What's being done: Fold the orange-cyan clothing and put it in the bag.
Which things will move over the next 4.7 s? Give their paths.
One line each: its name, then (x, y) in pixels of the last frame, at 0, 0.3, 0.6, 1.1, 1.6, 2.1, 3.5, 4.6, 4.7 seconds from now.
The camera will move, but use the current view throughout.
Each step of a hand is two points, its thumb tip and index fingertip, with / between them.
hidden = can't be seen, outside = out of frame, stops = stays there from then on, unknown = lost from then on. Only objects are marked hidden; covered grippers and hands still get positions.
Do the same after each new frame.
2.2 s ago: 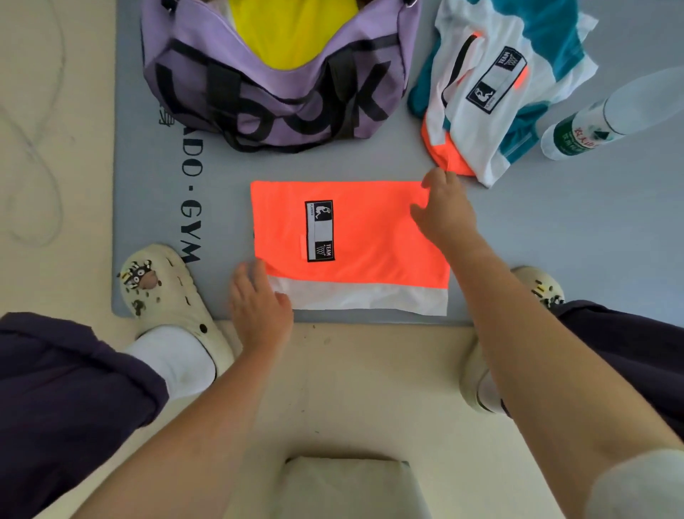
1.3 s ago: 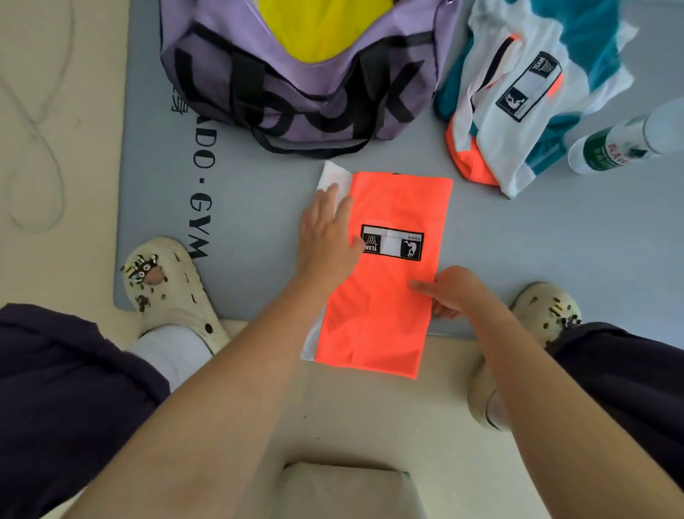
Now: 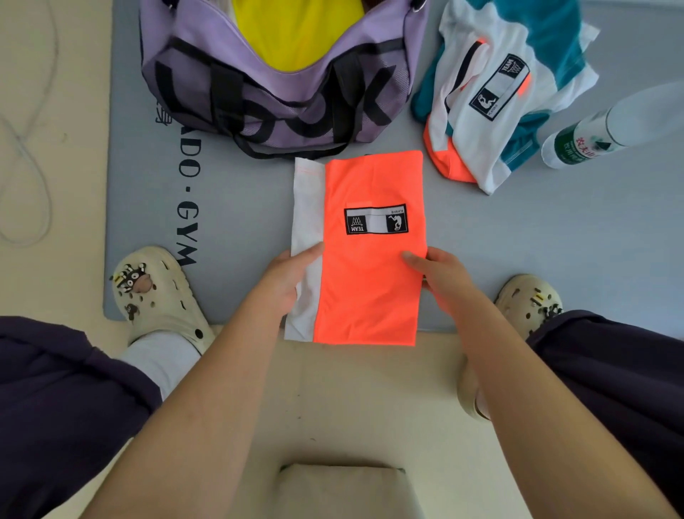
folded orange garment with white band: (358, 251) (362, 239) (363, 221) (364, 218) (362, 243) (356, 241) (285, 10) outside outside
purple duffel bag: (280, 66) (280, 66) (280, 66) (280, 66) (280, 66) (280, 66) (280, 66) (286, 42) (284, 40)
left hand: (327, 247)/(325, 250) (315, 231)/(308, 225) (311, 217)/(306, 185) (300, 211)/(300, 208) (297, 196)/(306, 188) (324, 241)/(317, 241) (222, 17)/(216, 22) outside/(185, 34) outside
right hand: (403, 256)/(402, 257) (414, 242)/(429, 231) (418, 230)/(415, 195) (425, 220)/(424, 197) (425, 185)/(421, 189) (391, 234)/(402, 259) outside/(353, 6) (346, 26)/(350, 23) (351, 12)/(354, 5)

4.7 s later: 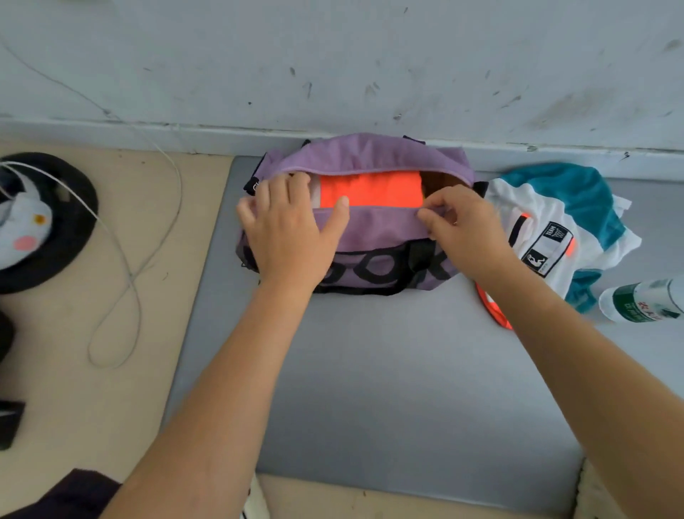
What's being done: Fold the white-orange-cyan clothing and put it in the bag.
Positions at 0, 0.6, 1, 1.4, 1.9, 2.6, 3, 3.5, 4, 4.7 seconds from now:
white, orange and teal zip shirt: (556, 233) (542, 243) (511, 357) (482, 419) (446, 426) outside (608, 495) (519, 488) outside outside
left hand: (335, 194)/(304, 194) (458, 360)/(431, 335) (486, 350)/(491, 348) unknown
right hand: (422, 213)/(424, 207) (516, 325)/(532, 320) (474, 426)/(472, 419) unknown

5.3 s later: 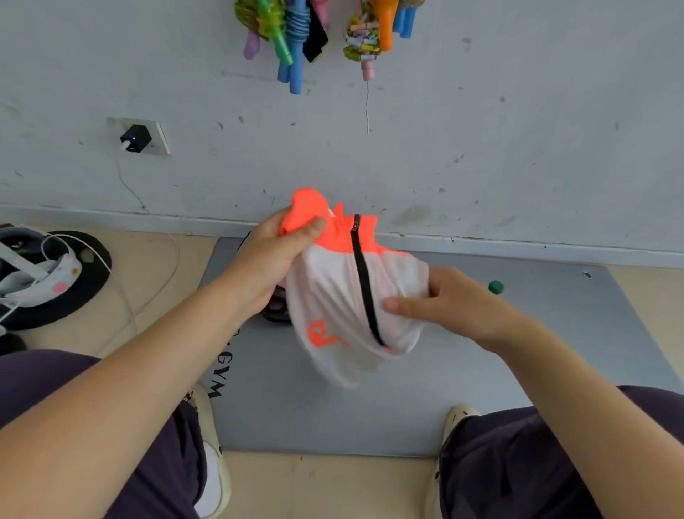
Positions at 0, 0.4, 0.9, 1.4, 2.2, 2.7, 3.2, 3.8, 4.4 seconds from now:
white, orange and teal zip shirt: (351, 294) (324, 331) (322, 368) (340, 361) (343, 338) (349, 360) (350, 353) (330, 355) (323, 335)
left hand: (325, 223)/(330, 217) (370, 257)/(379, 257) (382, 305)/(380, 269) (346, 320)/(308, 306) (314, 271)/(296, 272) (365, 289)/(371, 272) (336, 251)/(347, 257) (365, 275)/(369, 286) (319, 219)/(333, 232)
right hand: (382, 307)/(383, 298) (377, 284)/(381, 277) (367, 281)/(363, 288) (399, 266)/(381, 261) (449, 233)/(434, 233) (406, 257)/(387, 259) (417, 250)/(398, 247) (395, 258)/(392, 244) (384, 292)/(379, 272)

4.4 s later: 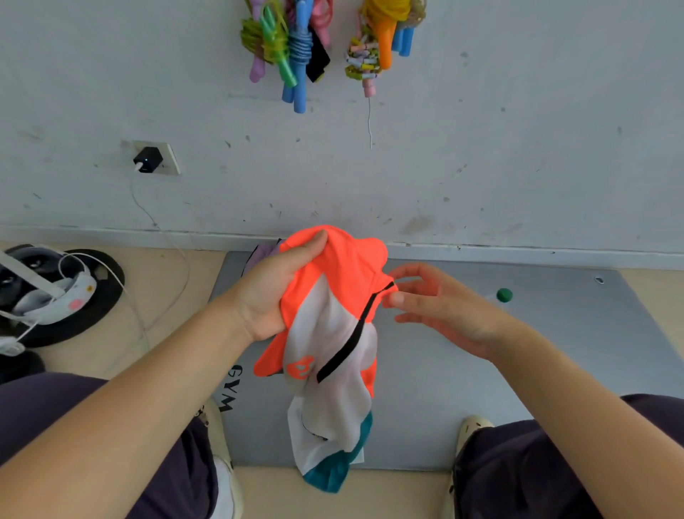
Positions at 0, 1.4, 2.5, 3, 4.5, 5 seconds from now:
white, orange and teal zip shirt: (331, 348) (347, 345) (377, 360) (362, 347) (355, 397) (349, 351)
left hand: (325, 235)/(338, 246) (353, 254)/(347, 249) (297, 255)/(266, 278) (288, 254)/(275, 277) (304, 378)/(282, 375) (304, 248)/(271, 259)
right hand: (390, 304)/(385, 284) (409, 269)/(400, 268) (431, 280)/(456, 299) (450, 258)/(454, 282) (433, 382)/(429, 378) (426, 251)/(438, 271)

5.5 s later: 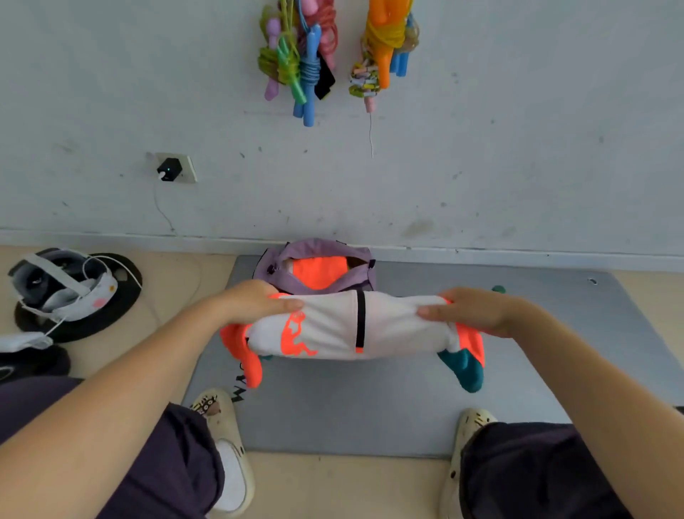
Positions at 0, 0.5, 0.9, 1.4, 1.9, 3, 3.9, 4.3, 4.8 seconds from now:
white, orange and teal zip shirt: (355, 326) (353, 404) (351, 418) (351, 415) (349, 409) (350, 404) (352, 401) (351, 400) (346, 396)
left hand: (303, 303)/(284, 317) (309, 321)/(291, 325) (308, 340)/(298, 345) (284, 380)/(278, 412) (265, 346)/(269, 348) (274, 368)/(276, 366) (275, 364)/(279, 355) (272, 361)/(267, 364) (259, 355)/(257, 361)
right hand: (417, 311)/(428, 324) (396, 324)/(411, 332) (386, 340)/(392, 345) (407, 378)/(415, 391) (423, 340)/(416, 343) (419, 366)/(420, 370) (418, 363)/(415, 353) (418, 350)/(420, 349) (423, 351)/(422, 352)

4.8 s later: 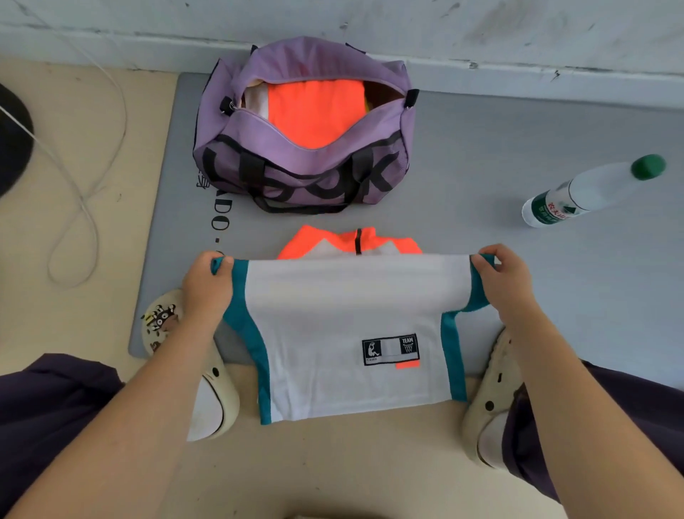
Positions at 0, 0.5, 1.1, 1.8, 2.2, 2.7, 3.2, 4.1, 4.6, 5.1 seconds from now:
white, orange and teal zip shirt: (355, 316) (357, 326) (358, 327) (389, 161) (372, 217) (366, 298) stops
purple duffel bag: (306, 124) (306, 124) (306, 124) (306, 124) (306, 124) (306, 124) (306, 124) (311, 97) (308, 104) (308, 104)
left hand: (226, 255)/(226, 262) (305, 263)/(302, 250) (296, 264)/(280, 268) (228, 59)/(188, 107) (288, 240)/(258, 263) (317, 353)/(283, 347) (323, 268)/(311, 236) (343, 194)/(328, 159) (348, 238)/(329, 240) (323, 244)/(305, 237)
right hand: (476, 257)/(474, 257) (410, 263)/(413, 252) (407, 271)/(427, 271) (567, 100)/(607, 135) (467, 248)/(478, 252) (400, 359)/(433, 365) (380, 275)/(393, 229) (362, 254)/(377, 210) (384, 246)/(403, 246) (379, 236)/(393, 208)

